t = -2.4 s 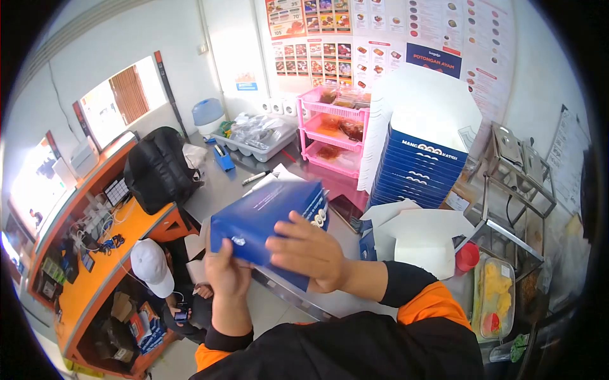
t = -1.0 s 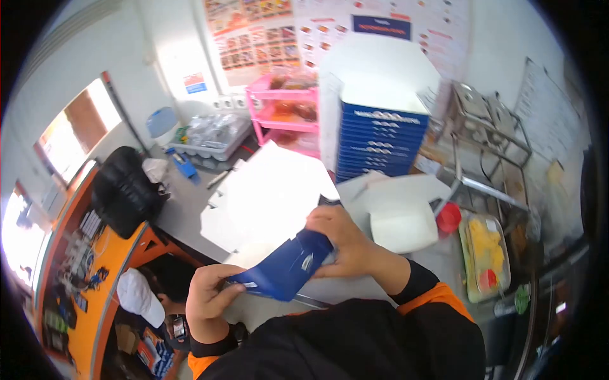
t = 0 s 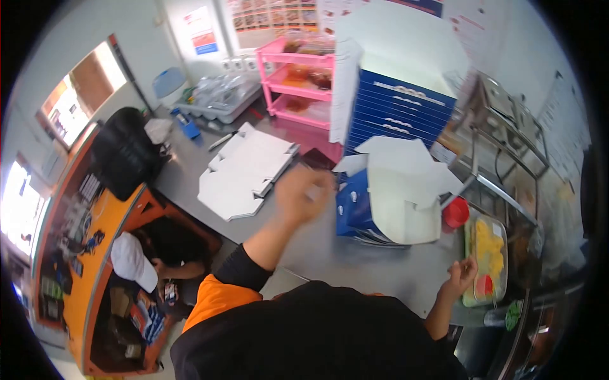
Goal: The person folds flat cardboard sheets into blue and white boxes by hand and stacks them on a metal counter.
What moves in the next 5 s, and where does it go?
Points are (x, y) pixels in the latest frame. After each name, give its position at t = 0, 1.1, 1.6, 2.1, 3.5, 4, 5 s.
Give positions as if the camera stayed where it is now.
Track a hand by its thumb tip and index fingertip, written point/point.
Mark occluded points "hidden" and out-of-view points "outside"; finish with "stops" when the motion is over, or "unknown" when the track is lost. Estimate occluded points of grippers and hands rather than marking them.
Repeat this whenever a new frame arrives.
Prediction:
blue and white cardboard box: (245, 171) (239, 165) (218, 137) (229, 237) (356, 319) (264, 224) (236, 271)
left hand: (328, 186)/(325, 178) (262, 158)/(263, 159) (204, 179)/(203, 178) (188, 228)/(193, 212) (309, 345)/(339, 321) (233, 366)/(213, 325) (212, 307)/(210, 288)
right hand: (454, 264)/(466, 257) (426, 269)/(431, 264) (260, 237)/(251, 200) (280, 304)/(273, 286) (364, 305)/(354, 294) (330, 146)/(314, 129) (276, 344)/(249, 311)

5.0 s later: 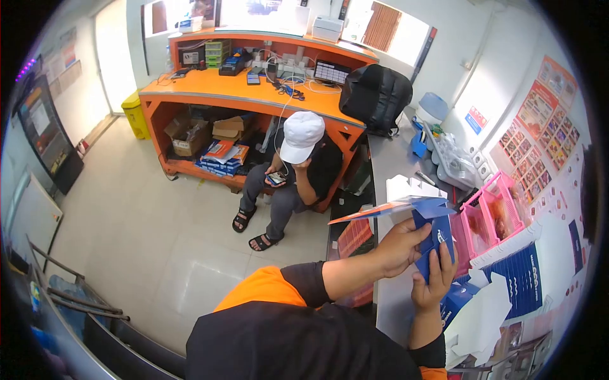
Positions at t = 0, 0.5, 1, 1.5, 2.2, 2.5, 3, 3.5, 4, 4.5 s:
blue and white cardboard box: (423, 233) (426, 248) (415, 320) (450, 287) (485, 352) (475, 334) (480, 320) stops
blue and white cardboard box: (409, 188) (409, 188) (409, 188) (409, 188) (409, 188) (409, 188) (452, 203) (446, 200) (484, 158) (458, 119)
left hand: (427, 224)/(437, 218) (434, 265)/(445, 254) (406, 320)/(421, 320) (416, 303)/(432, 296) (457, 271)/(466, 263) (435, 237)/(438, 227) (438, 240)/(440, 230) (441, 220)/(438, 216) (462, 179)/(459, 184) (448, 176)/(454, 177)
right hand: (416, 279)/(434, 250) (449, 282)/(456, 257) (434, 308)/(438, 288) (450, 318)/(480, 287) outside/(480, 379) (472, 373)/(475, 371) outside outside (445, 233)/(464, 219) (437, 248)/(455, 233)

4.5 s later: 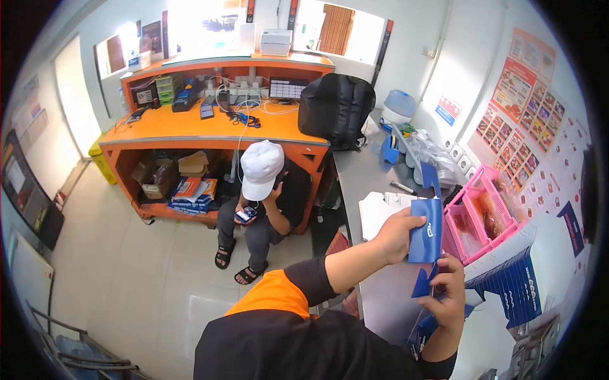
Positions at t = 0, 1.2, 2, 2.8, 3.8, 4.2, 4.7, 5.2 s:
blue and white cardboard box: (425, 237) (404, 323) (408, 242) (384, 245) (405, 330) (466, 313) (471, 342) (485, 335)
left hand: (423, 215)/(431, 211) (399, 333)/(402, 333) (380, 249)/(384, 231) (400, 241)/(409, 230) (399, 325)/(414, 331) (442, 342)/(455, 353) (452, 363)/(456, 363) (437, 247)/(434, 236)
right hand: (413, 302)/(433, 283) (420, 310)/(414, 298) (472, 255)/(468, 242) (406, 294)/(416, 274) (425, 353)/(436, 323) (449, 369)/(490, 349) outside outside

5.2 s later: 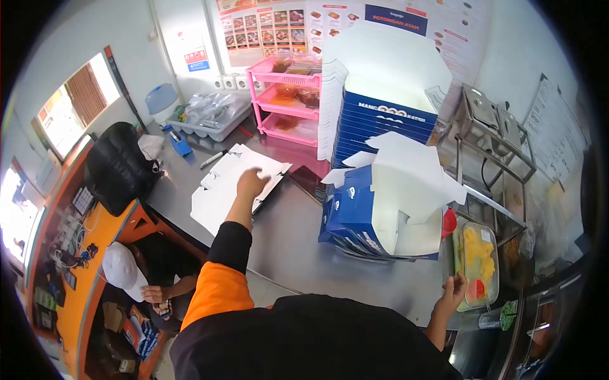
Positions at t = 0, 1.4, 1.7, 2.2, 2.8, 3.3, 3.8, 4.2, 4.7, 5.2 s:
blue and white cardboard box: (233, 188) (241, 214) (257, 212) (259, 202) (305, 270) (240, 205) (228, 218) (195, 248) (201, 245) (196, 268)
left hand: (270, 177)/(260, 171) (168, 232)/(176, 222) (197, 243)/(199, 227) (221, 233)/(234, 221) (278, 327)/(284, 309) (131, 309)/(173, 274) (164, 295)/(175, 278) (143, 304)/(142, 289) (165, 293)/(149, 268) (188, 280)/(183, 258)
right hand: (451, 279)/(457, 272) (240, 303)/(205, 264) (242, 258)/(244, 221) (240, 243)/(240, 238) (243, 302)/(220, 286) (258, 168)/(241, 166) (244, 187)/(228, 185) (219, 303)/(202, 279) (212, 304)/(187, 292) (211, 302)/(187, 274)

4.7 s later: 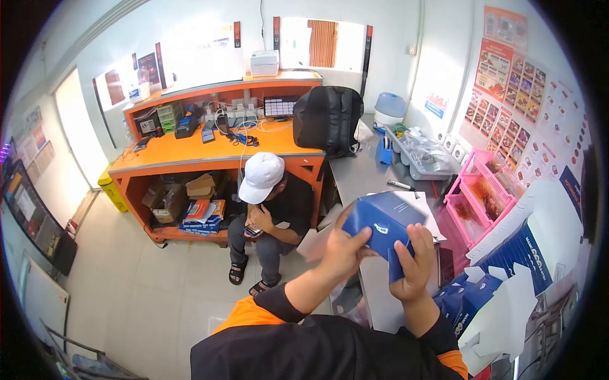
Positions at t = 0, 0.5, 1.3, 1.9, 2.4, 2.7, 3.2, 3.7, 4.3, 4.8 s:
blue and white cardboard box: (379, 228) (358, 236) (375, 308) (483, 268) (508, 348) (499, 327) stops
blue and white cardboard box: (423, 211) (423, 211) (423, 211) (423, 211) (423, 211) (423, 211) (423, 211) (426, 215) (464, 200) (453, 191)
left hand: (366, 228)/(363, 204) (382, 237)/(387, 223) (366, 304)/(394, 306) (456, 316)/(477, 322) (447, 233)/(448, 220) (419, 249)/(418, 236) (421, 238)/(419, 234) (422, 237)/(420, 234) (424, 196)/(429, 190) (407, 211)/(413, 208)
right hand: (396, 263)/(400, 242) (391, 262)/(401, 234) (404, 300)/(403, 282) (492, 336)/(515, 306) outside (504, 379)/(504, 376) unknown

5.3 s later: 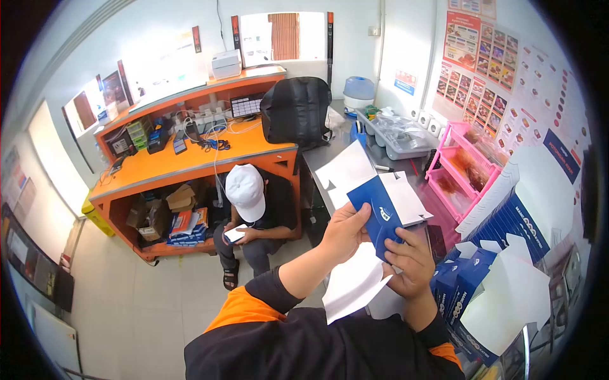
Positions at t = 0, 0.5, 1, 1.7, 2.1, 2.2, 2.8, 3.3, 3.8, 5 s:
blue and white cardboard box: (371, 223) (334, 236) (357, 311) (356, 307) (366, 201) (359, 200) (356, 219) (336, 218) (417, 275) (550, 294)
left hand: (365, 207)/(378, 203) (376, 220)/(388, 214) (368, 317)/(385, 305) (367, 301)/(388, 291) (276, 222)/(338, 208) (317, 230)/(329, 202) (331, 207)/(331, 193) (359, 229)/(364, 219) (351, 294)/(375, 286) (486, 336)/(489, 336)
right hand: (385, 260)/(391, 255) (388, 242)/(392, 236) (388, 282)/(373, 269) (399, 273)/(386, 263) (427, 193)/(415, 183) (422, 197)/(412, 188) (365, 254)/(367, 236) (365, 250)/(368, 222) (379, 275)/(373, 260) outside/(512, 375)

